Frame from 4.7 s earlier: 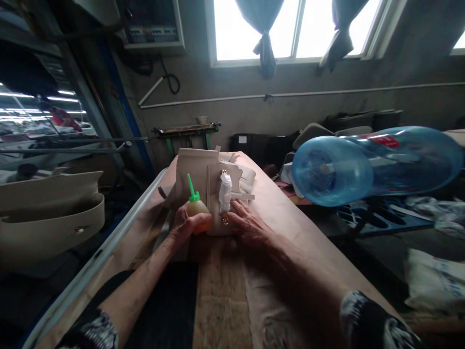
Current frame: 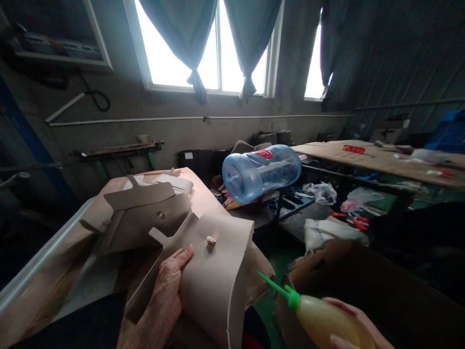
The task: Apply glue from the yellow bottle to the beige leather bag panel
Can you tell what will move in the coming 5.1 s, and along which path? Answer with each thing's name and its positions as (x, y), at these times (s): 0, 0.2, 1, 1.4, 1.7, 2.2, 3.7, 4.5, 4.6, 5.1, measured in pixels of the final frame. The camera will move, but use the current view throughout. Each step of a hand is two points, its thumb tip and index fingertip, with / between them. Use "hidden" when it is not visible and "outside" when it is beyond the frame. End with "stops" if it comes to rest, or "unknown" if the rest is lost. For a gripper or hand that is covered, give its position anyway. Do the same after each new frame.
yellow glue bottle with green nozzle: hidden (327, 300) (311, 265) (307, 241) (303, 247) (293, 245) (285, 246) (293, 262) (293, 263) (290, 259)
beige leather bag with metal clasp: hidden (210, 272) (204, 266) (207, 263) (205, 264) (206, 261) (205, 262) (206, 264) stops

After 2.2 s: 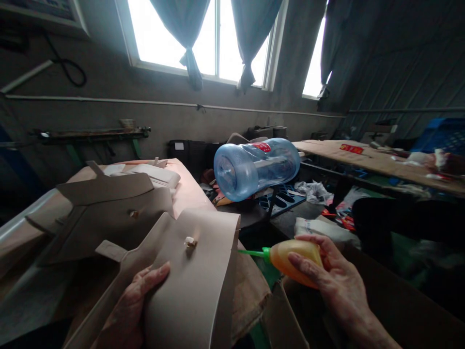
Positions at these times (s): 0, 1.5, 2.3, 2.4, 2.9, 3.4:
yellow glue bottle with green nozzle: (295, 261) (286, 263) (296, 287) (297, 288) (292, 281) (288, 275)
right hand: (290, 250)/(296, 242) (285, 261)/(290, 249) (296, 288)/(297, 275) (297, 289)/(298, 275) unknown

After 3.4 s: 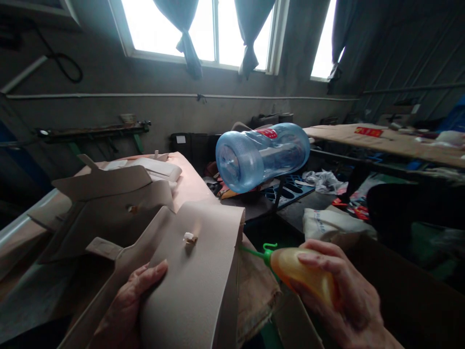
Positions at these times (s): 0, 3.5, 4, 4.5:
yellow glue bottle with green nozzle: (302, 273) hidden hidden (312, 308)
beige leather bag with metal clasp: (182, 274) (182, 288) (182, 287) (183, 282)

